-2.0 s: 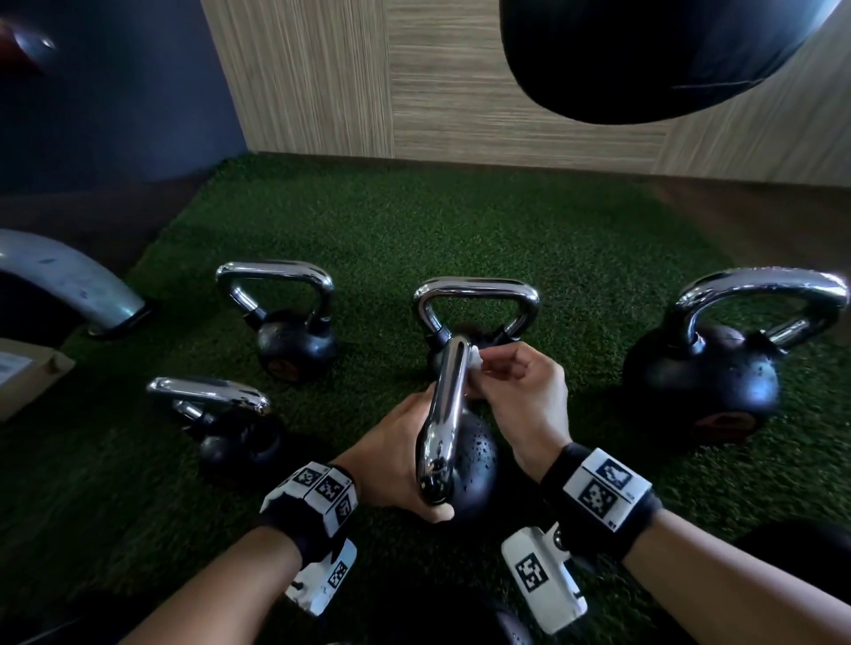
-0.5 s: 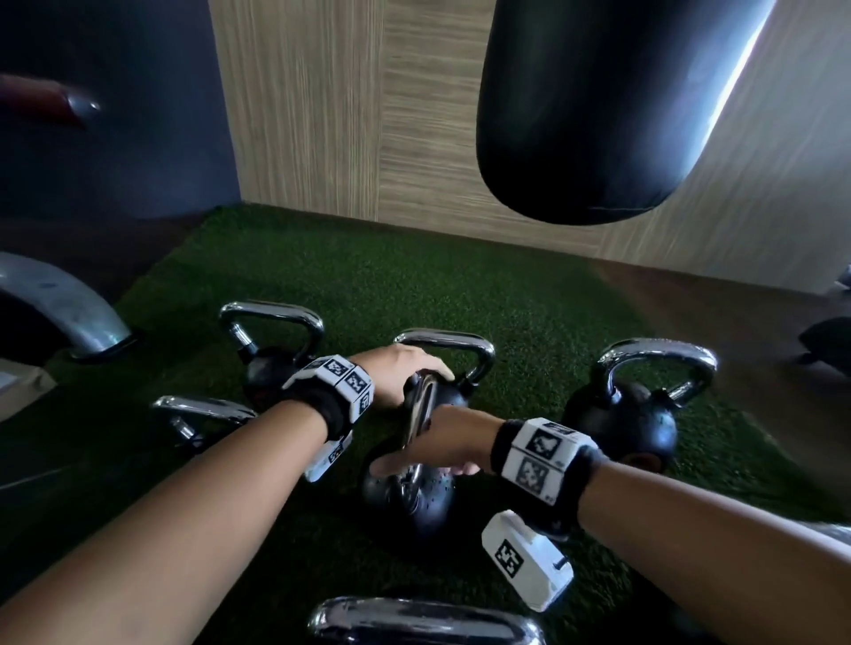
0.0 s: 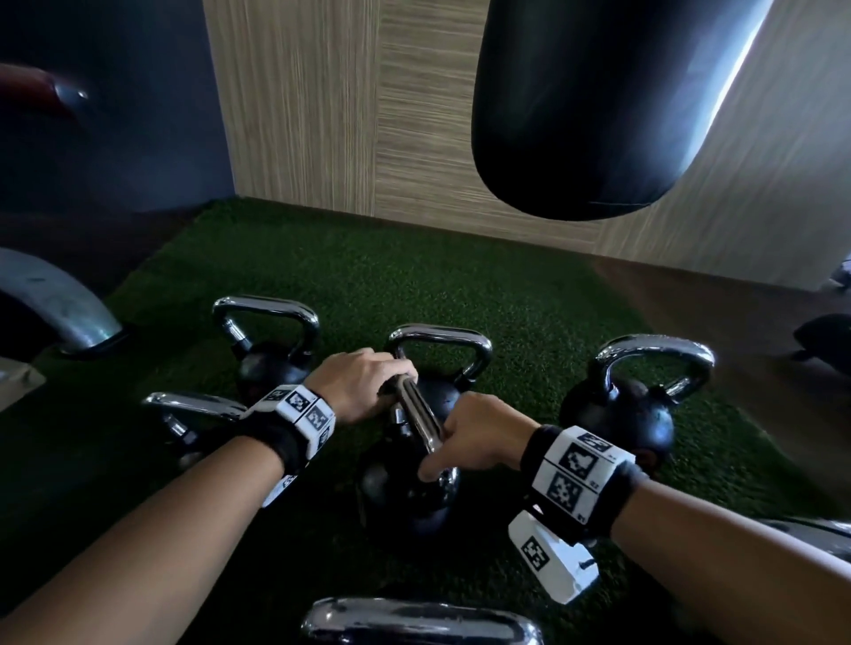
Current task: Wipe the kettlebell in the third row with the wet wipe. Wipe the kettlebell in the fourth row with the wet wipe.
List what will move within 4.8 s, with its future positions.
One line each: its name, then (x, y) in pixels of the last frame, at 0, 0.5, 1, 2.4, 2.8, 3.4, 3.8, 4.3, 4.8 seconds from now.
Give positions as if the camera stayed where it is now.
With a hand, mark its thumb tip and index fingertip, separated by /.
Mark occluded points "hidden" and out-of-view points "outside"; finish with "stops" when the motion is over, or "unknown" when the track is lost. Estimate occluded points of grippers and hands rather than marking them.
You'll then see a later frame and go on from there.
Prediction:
white wet wipe: hidden (491, 425) (491, 430) (472, 589) (448, 630) (533, 626) outside outside outside
black kettlebell with chrome handle: (410, 465) (435, 481) (433, 495) outside stops
black kettlebell with chrome handle: (423, 625) (423, 625) (423, 625) outside outside outside outside outside outside
left hand: (410, 393)/(412, 382) (388, 443)/(368, 423) (378, 433)/(363, 419) outside/(371, 605) outside/(366, 616) outside/(374, 604) outside/(373, 598) outside (395, 634)/outside
right hand: (419, 474)/(456, 458) (474, 447)/(493, 441) (475, 462)/(478, 433) (460, 611)/(439, 551) outside/(427, 613) outside/(536, 608) outside outside outside/(462, 639)

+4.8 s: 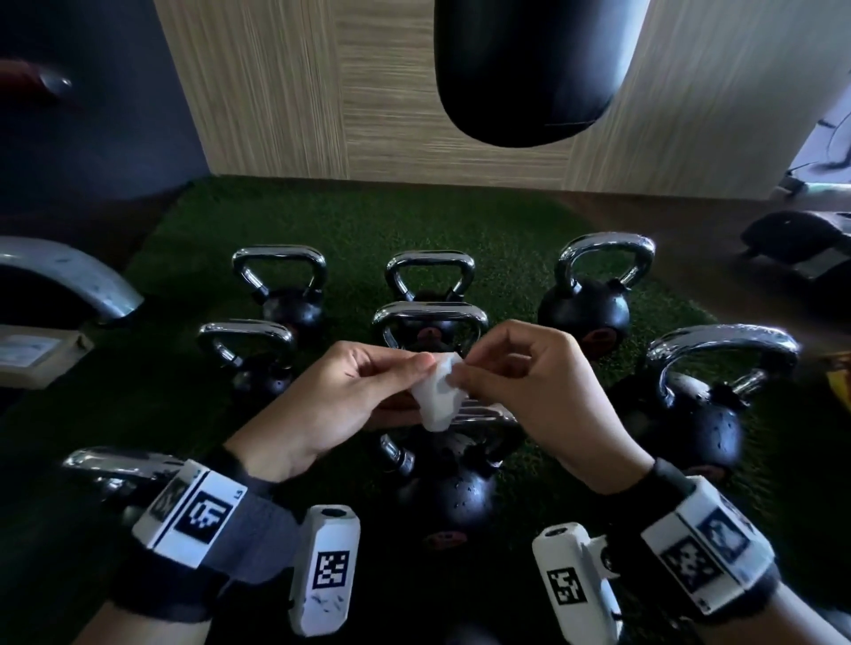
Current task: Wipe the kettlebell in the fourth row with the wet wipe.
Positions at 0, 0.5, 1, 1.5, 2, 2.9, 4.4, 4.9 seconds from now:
white wet wipe: (437, 390) (457, 396) (418, 402) (365, 434) (383, 479) (424, 411) (432, 403) (438, 474)
black kettlebell with chrome handle: (445, 475) (451, 468) (450, 467) (445, 467) (444, 467) (438, 445) stops
left hand: (429, 362)/(450, 382) (460, 384)/(468, 383) (404, 429)/(425, 398) (355, 438)/(359, 417) (388, 478)/(394, 479) (423, 425)/(420, 403) (431, 405)/(431, 395) (435, 483)/(436, 461)
right hand: (448, 376)/(468, 371) (481, 488)/(480, 438) (465, 467)/(469, 444) (468, 466)/(468, 444) (468, 470)/(470, 445) (437, 470)/(444, 423) (446, 470)/(452, 428) (447, 473)/(452, 431)

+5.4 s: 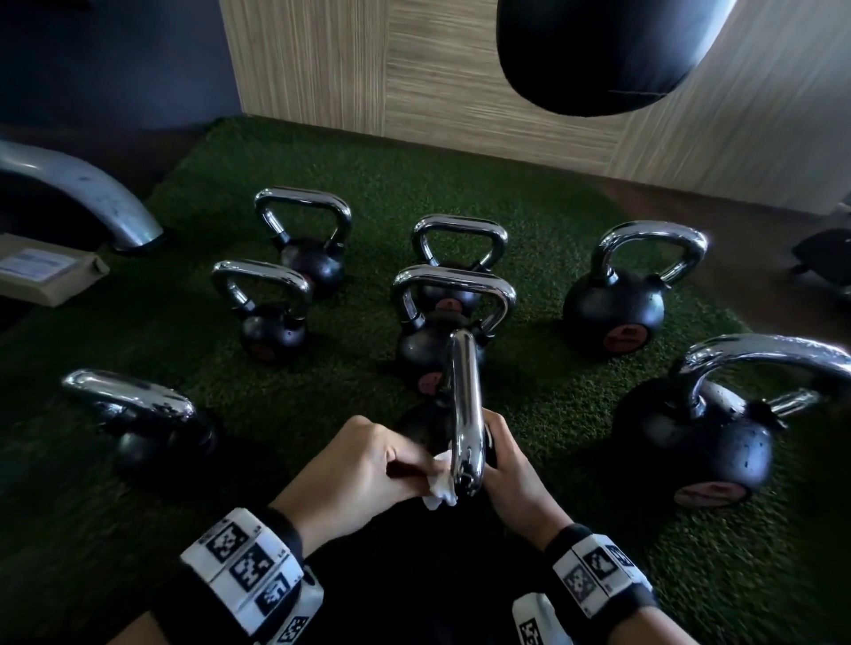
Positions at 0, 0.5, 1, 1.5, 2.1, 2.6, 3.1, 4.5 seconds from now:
white wet wipe: (440, 484) (420, 405) (478, 371) (514, 394) (477, 395) (483, 369) (486, 352) hidden
left hand: (450, 489)/(455, 473) (415, 413)/(419, 392) (475, 407)/(468, 353) (472, 542)/(448, 389) (461, 485)/(467, 380) (460, 482)/(474, 386) (460, 479)/(463, 395) (448, 477)/(483, 433)
right hand: (455, 452)/(464, 410) (506, 388)/(500, 377) (486, 388)/(471, 362) (514, 401)/(515, 381) (470, 384)/(477, 376) (477, 359)/(483, 343) (488, 346)/(483, 329) (444, 412)/(440, 416)

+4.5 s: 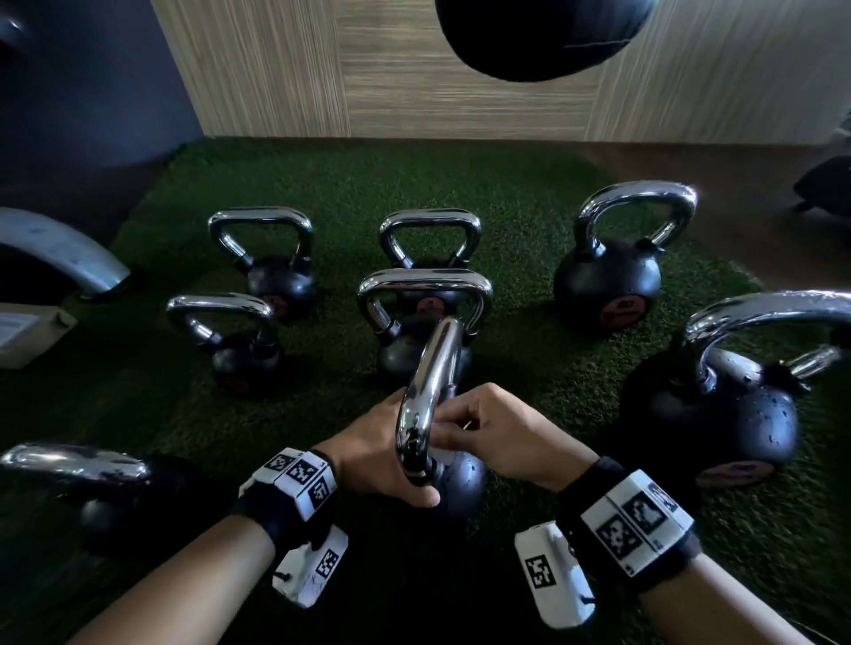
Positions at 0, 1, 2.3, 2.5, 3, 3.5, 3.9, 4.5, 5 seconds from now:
white wet wipe: hidden (444, 421) (465, 348) (469, 346) (481, 342) (466, 356) (489, 372) (528, 398) (505, 525)
black kettlebell with chrome handle: (439, 434) (436, 434) (444, 431) (442, 437) (437, 443) (440, 445) (429, 455) (425, 459) (417, 460)
left hand: (438, 499)/(470, 446) (446, 508)/(464, 414) (443, 514)/(450, 407) (444, 514)/(443, 412) (406, 507)/(429, 413) (435, 471)/(409, 429) (379, 432)/(376, 397) (371, 430)/(380, 352) (293, 508)/(312, 459)
right hand: (421, 432)/(416, 438) (429, 432)/(426, 397) (462, 362)/(476, 348) (448, 378)/(473, 365) (484, 356)/(455, 330) (453, 363)/(426, 360) (486, 438)/(500, 415) (501, 432)/(496, 365) (472, 510)/(457, 453)

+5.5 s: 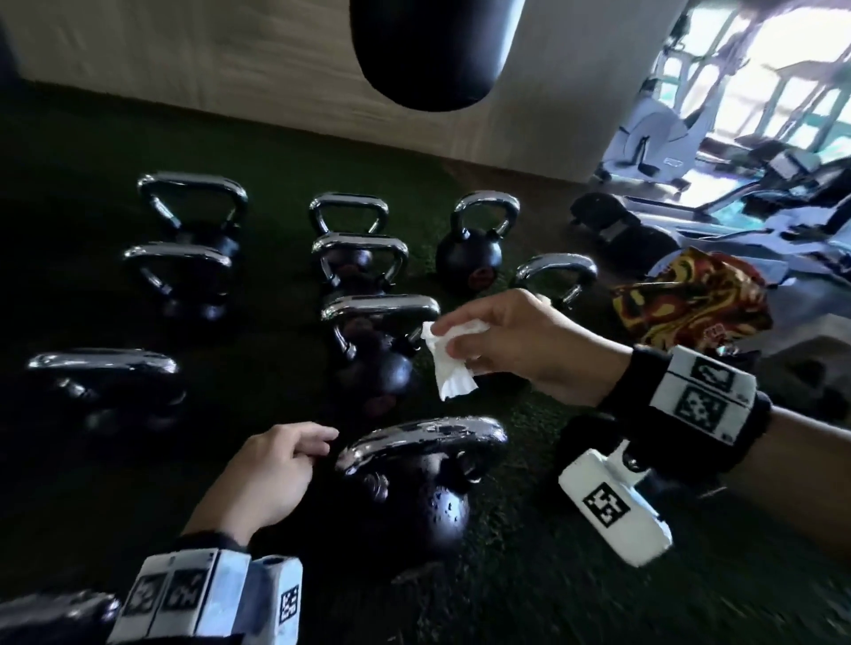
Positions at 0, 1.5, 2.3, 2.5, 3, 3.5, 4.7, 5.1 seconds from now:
white wet wipe: (452, 356) (476, 419) (511, 436) (516, 451) (498, 493) (458, 529) (398, 429) (332, 476)
black kettlebell with chrome handle: (418, 489) (414, 495) (415, 494) (418, 494) (420, 496) (428, 474) (418, 489) (410, 491)
left hand: (299, 457)/(344, 435) (408, 525)/(373, 476) (404, 527)/(368, 482) (404, 526)/(369, 482) (408, 524)/(378, 502) (433, 496)/(472, 522) (393, 437)/(381, 417) (329, 470)/(335, 460)
right hand: (447, 349)/(435, 336) (466, 423)/(454, 395) (510, 437)/(503, 421) (516, 454)/(512, 436) (494, 505)/(504, 464) (463, 541)/(468, 514) (442, 477)/(449, 456) (444, 480)/(449, 459)

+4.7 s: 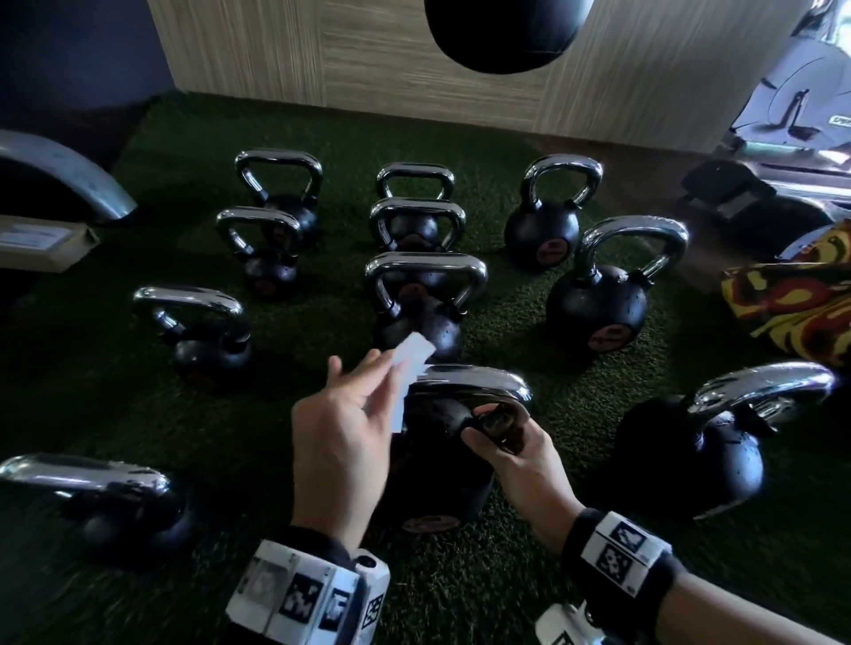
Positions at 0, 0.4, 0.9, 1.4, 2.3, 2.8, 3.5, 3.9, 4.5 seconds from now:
white wet wipe: (407, 370) (345, 409) (356, 440) (405, 354) (403, 358) (425, 392) (418, 499) (402, 481) (388, 400)
black kettlebell with chrome handle: (441, 446) (432, 446) (431, 449) (418, 432) (421, 432) (429, 439) (420, 434) (423, 442) (423, 442)
left hand: (399, 375)/(392, 357) (340, 402)/(353, 397) (373, 442)/(376, 438) (403, 371)/(406, 367) (400, 345)/(402, 342) (429, 381)/(423, 375) (431, 498)/(435, 477) (412, 481)/(413, 469) (396, 401)/(382, 402)
right hand: (463, 435)/(475, 416) (464, 437)/(474, 418) (467, 448)/(482, 423) (483, 481)/(461, 474) (439, 433)/(436, 398) (442, 428)/(440, 397) (446, 433)/(444, 402) (451, 418)/(450, 399) (398, 429)/(399, 363)

